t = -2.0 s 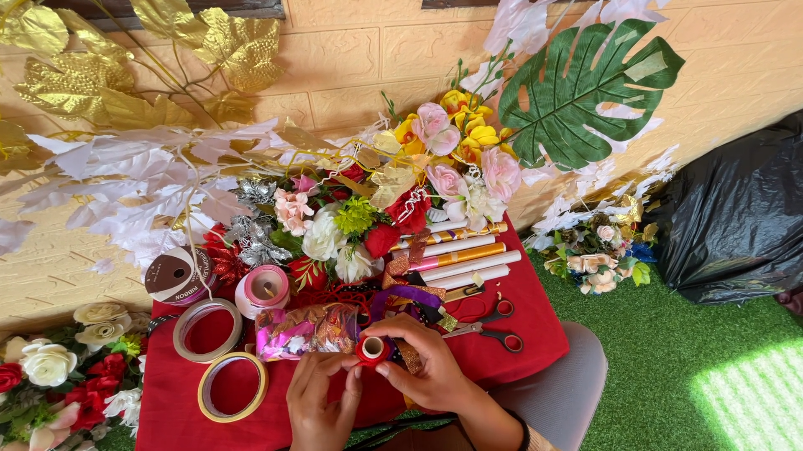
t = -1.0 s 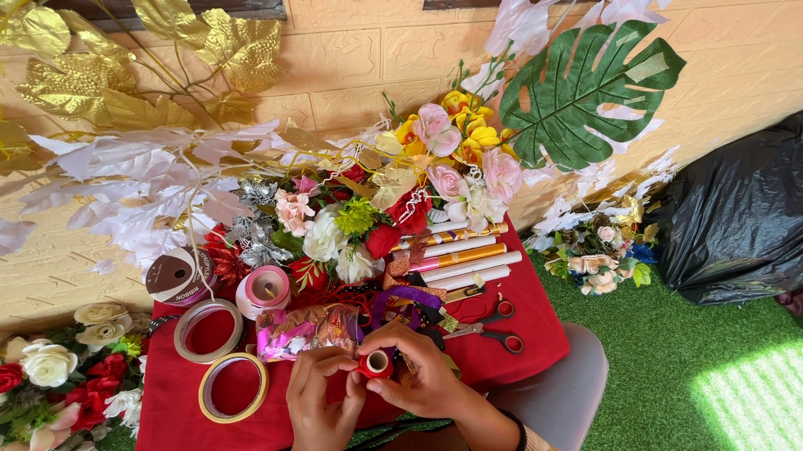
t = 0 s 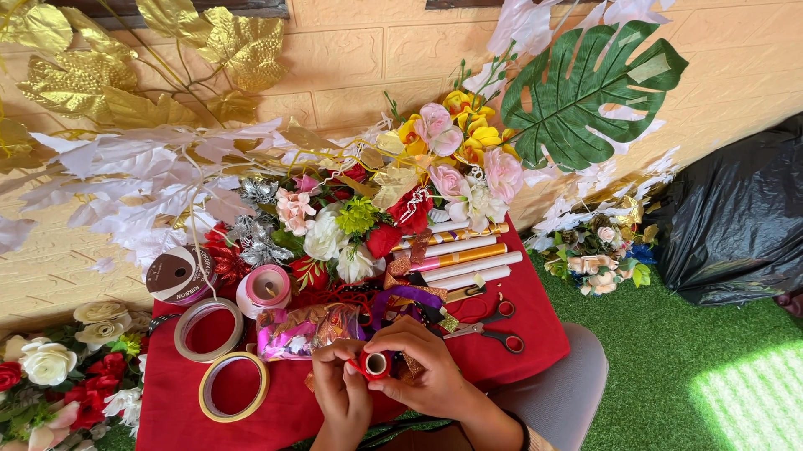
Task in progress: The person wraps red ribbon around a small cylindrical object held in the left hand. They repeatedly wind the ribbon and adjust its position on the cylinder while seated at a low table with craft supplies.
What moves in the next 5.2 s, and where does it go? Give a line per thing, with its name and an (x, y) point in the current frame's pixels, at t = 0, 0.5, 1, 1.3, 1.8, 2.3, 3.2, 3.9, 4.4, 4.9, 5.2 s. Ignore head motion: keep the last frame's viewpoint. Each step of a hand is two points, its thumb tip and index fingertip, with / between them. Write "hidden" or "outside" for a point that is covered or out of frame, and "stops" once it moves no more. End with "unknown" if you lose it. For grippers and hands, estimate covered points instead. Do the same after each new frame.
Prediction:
small spool of red ribbon: (375, 365) (397, 365) (387, 359) (383, 367) (375, 374) (380, 348) (381, 352) (379, 364) (383, 362) (382, 363) (373, 370)
left hand: (349, 363)/(351, 356) (356, 355)/(361, 353) (340, 352)/(342, 347) (324, 344)/(326, 340) (316, 328)/(319, 324) (350, 341)/(357, 314) (368, 355)/(364, 361) (366, 365)/(359, 368) (373, 363)/(364, 374) (369, 362)/(363, 372) (362, 362)/(356, 372)
right hand: (370, 382)/(367, 350) (369, 378)/(368, 351) (374, 375)/(375, 342) (379, 377)/(374, 342) (375, 390)/(370, 344) (384, 354)/(378, 324) (374, 367)/(369, 341) (373, 378)/(368, 354) (376, 369)/(370, 352) (381, 368)/(371, 353) (373, 383)/(366, 355)

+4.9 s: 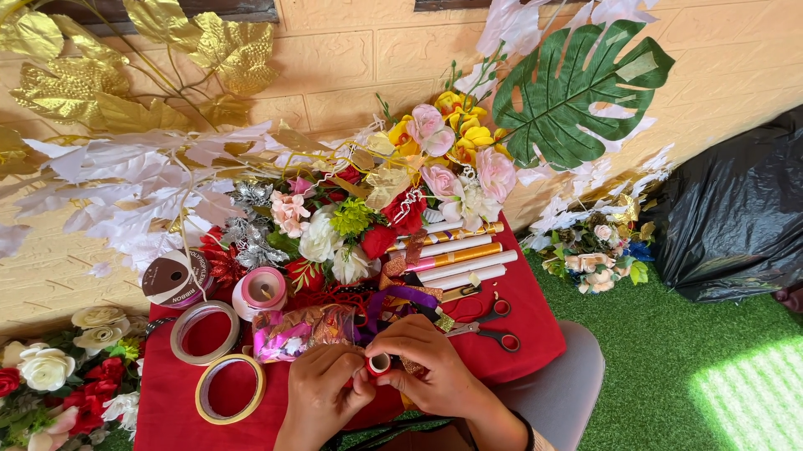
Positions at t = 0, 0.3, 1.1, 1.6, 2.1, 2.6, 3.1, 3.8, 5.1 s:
small spool of red ribbon: (379, 363) (371, 369) (363, 373) (367, 373) (363, 388) (350, 364) (345, 367) (344, 360) (364, 356)
left hand: (367, 362)/(360, 372) (360, 362)/(354, 372) (349, 357)/(350, 373) (353, 353)/(368, 365) (359, 351)/(365, 361) (347, 373)/(356, 348) (353, 374)/(361, 349) (349, 366)/(356, 348) (353, 373)/(370, 334)
right hand: (379, 367)/(368, 353) (370, 383)/(364, 355) (376, 374)/(356, 354) (375, 383)/(361, 357) (362, 359)/(347, 365) (369, 351)/(366, 349) (387, 353)/(383, 363) (394, 367)/(386, 384) (379, 450)/(395, 430)

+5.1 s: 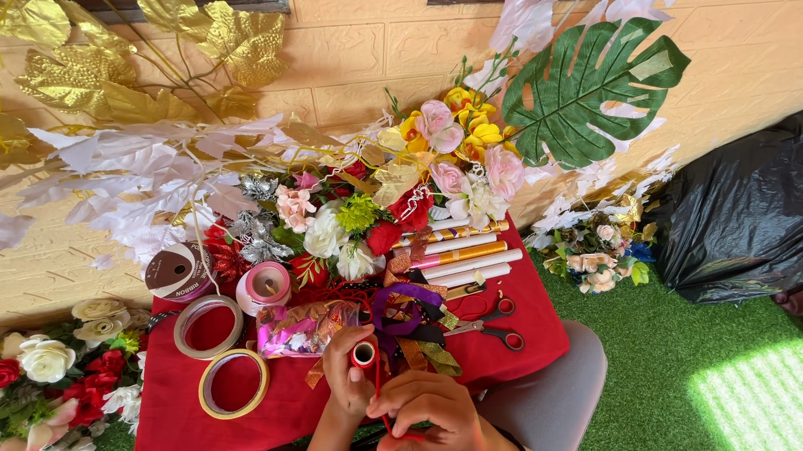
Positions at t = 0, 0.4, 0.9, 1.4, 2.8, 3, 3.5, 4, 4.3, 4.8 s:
small spool of red ribbon: (364, 355) (374, 352) (378, 350) (383, 355) (384, 364) (381, 361) (379, 365) (379, 364) (379, 364) (370, 362)
left hand: (352, 371)/(370, 332) (367, 365)/(377, 331) (371, 366)/(383, 325) (386, 369)/(391, 331) (364, 364)/(397, 359) (361, 362)/(394, 355) (364, 370)/(391, 362) (368, 376)/(396, 350) (365, 380)/(391, 360) (360, 369)/(384, 362)
right hand: (379, 450)/(395, 430) (433, 377)/(452, 371) (363, 422)/(380, 411) (347, 411)/(353, 412) (384, 334)/(387, 328) (394, 337)/(392, 333) (388, 335)/(387, 331) (376, 330)/(377, 329) (372, 330)/(374, 329) (380, 330)/(380, 328)

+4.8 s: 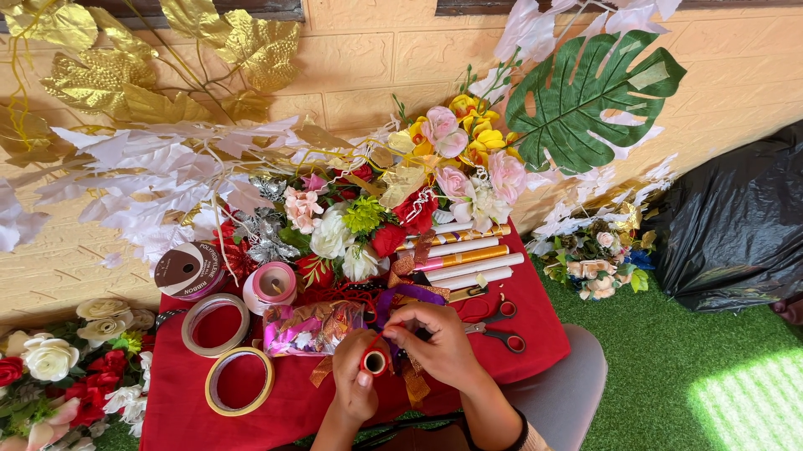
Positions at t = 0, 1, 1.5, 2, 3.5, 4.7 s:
small spool of red ribbon: (374, 362) (367, 353) (365, 350) (368, 353) (375, 343) (378, 338)
left hand: (365, 369)/(388, 363) (371, 364)/(374, 341) (369, 363)/(371, 337) (352, 357)/(384, 341) (390, 354)/(385, 327) (371, 349)/(386, 322)
right hand: (384, 331)/(385, 329) (382, 366)/(390, 360) (381, 366)/(389, 362) (380, 371)/(388, 367) (391, 371)/(396, 363) (392, 352)/(384, 341)

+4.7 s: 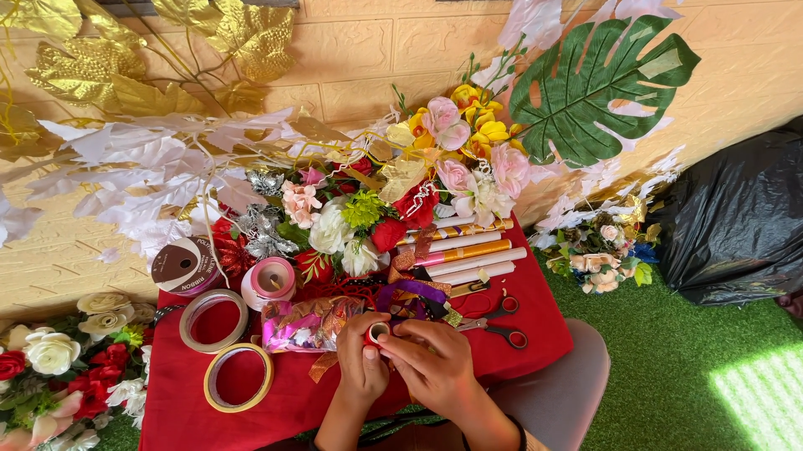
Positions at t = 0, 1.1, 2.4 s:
left hand: (370, 346)/(385, 318) (376, 337)/(390, 318) (380, 339)/(371, 339)
right hand: (391, 350)/(383, 338) (393, 340)/(390, 337) (390, 331)/(381, 331)

